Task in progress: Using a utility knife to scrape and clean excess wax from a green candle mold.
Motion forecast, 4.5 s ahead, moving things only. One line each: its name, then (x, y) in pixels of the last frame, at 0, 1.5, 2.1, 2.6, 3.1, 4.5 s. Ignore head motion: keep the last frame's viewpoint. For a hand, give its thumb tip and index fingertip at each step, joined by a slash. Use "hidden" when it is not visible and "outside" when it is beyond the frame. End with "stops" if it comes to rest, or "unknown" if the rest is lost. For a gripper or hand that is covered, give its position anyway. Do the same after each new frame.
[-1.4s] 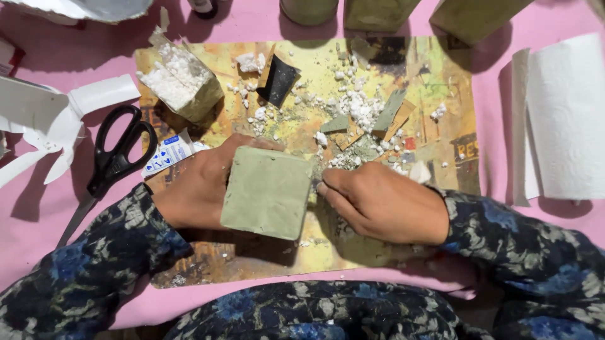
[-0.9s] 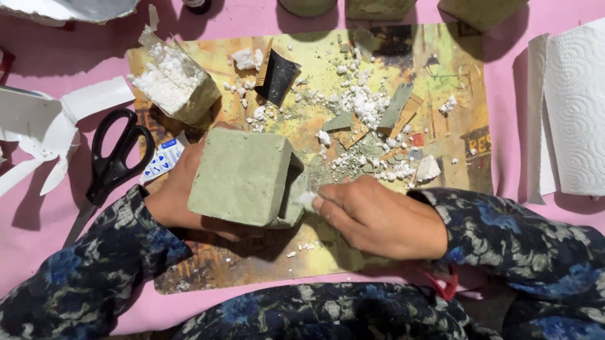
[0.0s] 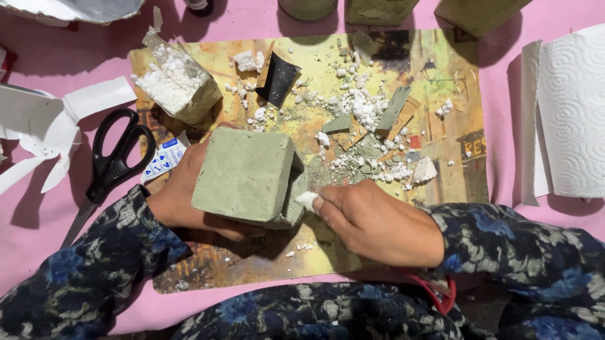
red utility knife: (378, 247) (371, 247) (372, 247) (372, 255) (373, 253) (373, 259)
left hand: (250, 232)/(257, 152) (252, 232)/(256, 150) (253, 228)/(251, 139) (252, 231)/(253, 139) (251, 232)/(252, 144) (251, 229)/(254, 144)
right hand: (314, 207)/(336, 218) (313, 205)/(329, 216) (306, 209)/(332, 224) (311, 209)/(331, 222) (309, 211)/(329, 220) (311, 222)/(331, 231)

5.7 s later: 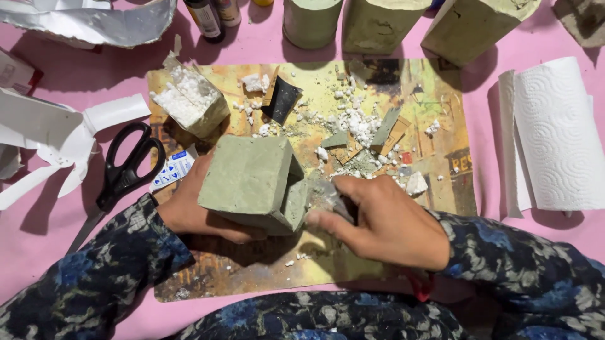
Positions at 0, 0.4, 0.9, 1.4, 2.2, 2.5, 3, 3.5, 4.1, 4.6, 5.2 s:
green square candle mold: (252, 183) (257, 206) (260, 204) (251, 201) (261, 200) (262, 199) (264, 199) (262, 193) (265, 196) (263, 192) (261, 188)
red utility knife: (369, 231) (346, 213) (364, 190) (373, 188) (388, 185) (389, 197) (392, 194) (391, 195) (394, 198) (400, 206) (400, 205)
left hand: (257, 237)/(261, 157) (269, 228)/(278, 176) (274, 222)/(276, 168) (239, 238)/(256, 160) (262, 253)/(272, 172) (260, 256)/(269, 170) (264, 253)/(267, 170) (261, 250)/(266, 163) (262, 253)/(264, 165) (262, 250)/(265, 159) (266, 246)/(267, 159)
right hand: (318, 213)/(361, 217) (308, 216)/(326, 208) (317, 186)/(327, 171) (346, 187)/(365, 180) (320, 186)/(349, 190) (321, 204)/(345, 210) (321, 196)/(350, 200) (315, 200)/(345, 205) (319, 197)/(349, 201) (321, 206)/(348, 208) (317, 211)/(347, 213)

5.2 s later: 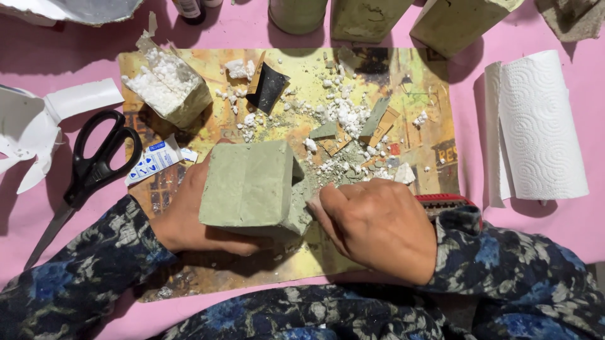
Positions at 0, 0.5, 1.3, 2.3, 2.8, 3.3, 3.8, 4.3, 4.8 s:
red utility knife: (397, 205) (398, 206) (397, 208) (401, 207) (392, 199) (369, 203) (387, 192) (406, 181) (405, 181)
left hand: (258, 249)/(258, 157) (260, 249)/(257, 160) (261, 249)/(259, 159) (261, 244)/(258, 159) (260, 243)/(257, 158) (258, 253)/(258, 161) (255, 250)/(251, 154) (243, 254)/(245, 148) (256, 257)/(264, 166)
right hand: (312, 212)/(342, 213) (313, 212)/(344, 213) (315, 210)/(343, 213) (321, 212)/(342, 209) (309, 215)/(353, 201) (313, 219)/(340, 203) (334, 180)/(358, 183) (331, 177)/(354, 186) (326, 175)/(351, 183)

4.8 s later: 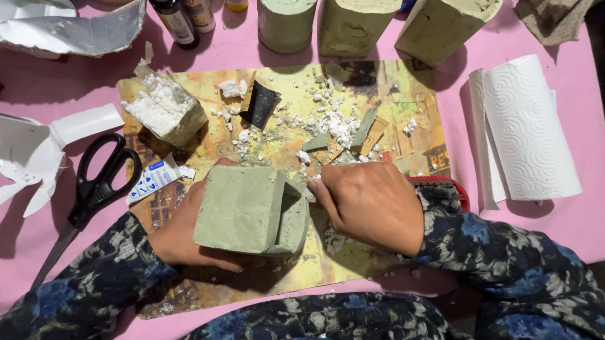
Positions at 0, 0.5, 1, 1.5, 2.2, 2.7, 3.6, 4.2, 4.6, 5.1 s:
green square candle mold: (250, 210) (253, 213) (252, 211) (253, 214) (253, 213) (250, 203) (239, 200) (245, 202) (252, 206) (253, 210)
red utility knife: (389, 189) (396, 203) (395, 208) (391, 205) (391, 217) (394, 208) (383, 194) (396, 194) stops
left hand: (249, 268)/(254, 180) (253, 268)/(255, 180) (249, 270)/(256, 185) (253, 271)/(257, 189) (253, 269)/(252, 182) (245, 260)/(247, 174) (222, 243)/(257, 178) (237, 259)/(258, 172) (243, 259)/(259, 168) (247, 261)/(258, 169)
right hand: (313, 186)/(339, 193) (314, 202)/(340, 206) (312, 205)/(342, 209) (312, 208)/(340, 209) (309, 218)/(338, 221) (316, 207)/(345, 212) (317, 182)/(339, 196) (321, 182)/(344, 191) (318, 177)/(342, 187) (316, 181)/(342, 192)

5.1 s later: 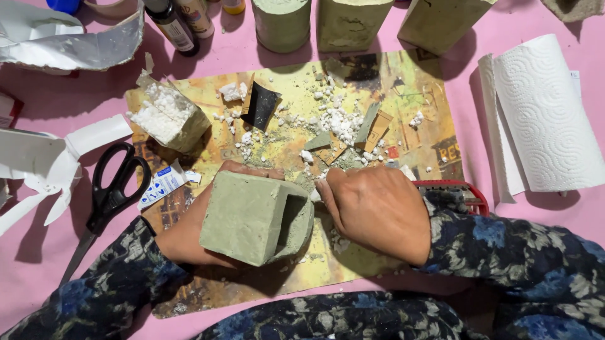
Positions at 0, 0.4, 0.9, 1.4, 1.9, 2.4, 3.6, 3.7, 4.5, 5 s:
green square candle mold: (255, 218) (254, 219) (254, 218) (256, 217) (256, 218) (253, 216) (231, 201) (229, 210) (226, 213) (241, 236)
red utility knife: (401, 196) (398, 197) (400, 199) (402, 202) (400, 209) (395, 222) (378, 214) (361, 230) (346, 241) (353, 244)
left hand: (251, 270)/(260, 177) (251, 272)/(259, 179) (251, 272)/(259, 180) (253, 270)/(260, 181) (256, 271)/(261, 181) (257, 267)/(259, 179) (236, 256)/(211, 164) (228, 256)/(220, 167) (225, 279)/(240, 192) (234, 288)/(237, 197)
right hand: (318, 186)/(346, 196) (320, 184)/(346, 197) (319, 183)/(345, 194) (321, 191)/(347, 201) (316, 201)/(341, 206) (317, 212)/(337, 218) (347, 120)/(358, 151) (337, 134)/(341, 164) (313, 235)/(330, 238) (304, 233)/(322, 237)

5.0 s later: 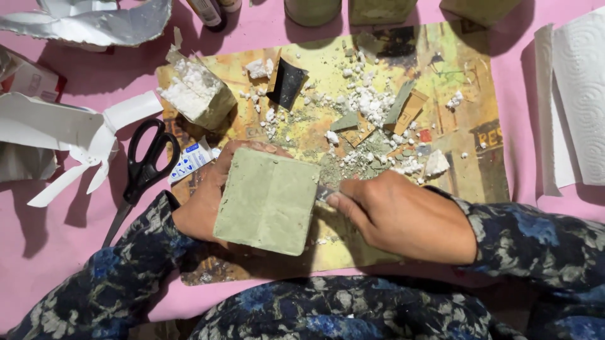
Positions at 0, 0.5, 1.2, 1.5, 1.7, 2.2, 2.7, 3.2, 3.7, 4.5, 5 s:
green square candle mold: (268, 201) (268, 190) (253, 162) (250, 165) (282, 185) (288, 155) (268, 158) (267, 166) (265, 168) (272, 166) (269, 163)
red utility knife: (388, 217) (384, 227) (386, 128) (393, 99) (402, 105) (407, 109) (414, 114) stops
small green and brown sandpaper piece: (351, 127) (351, 127) (351, 127) (351, 127) (351, 127) (357, 138) (364, 149) (327, 182) (315, 193) stops
left hand: (259, 252)/(265, 161) (254, 246)/(261, 149) (201, 155)/(255, 145) (223, 184)/(255, 145) (274, 223)/(267, 135) (282, 213)/(287, 115) (271, 212)/(272, 140) (271, 226)/(258, 114) (274, 225)/(269, 127) (273, 225)/(266, 120) (273, 223)/(262, 116)
right hand: (333, 203)/(351, 209) (334, 214)/(351, 212) (380, 133)/(391, 125) (382, 93)/(403, 81) (372, 118)/(366, 101) (356, 118)/(365, 106) (359, 166)/(328, 141) (341, 195)/(332, 177) (340, 209)/(308, 178) (325, 208)/(308, 199) (325, 206)/(307, 194)

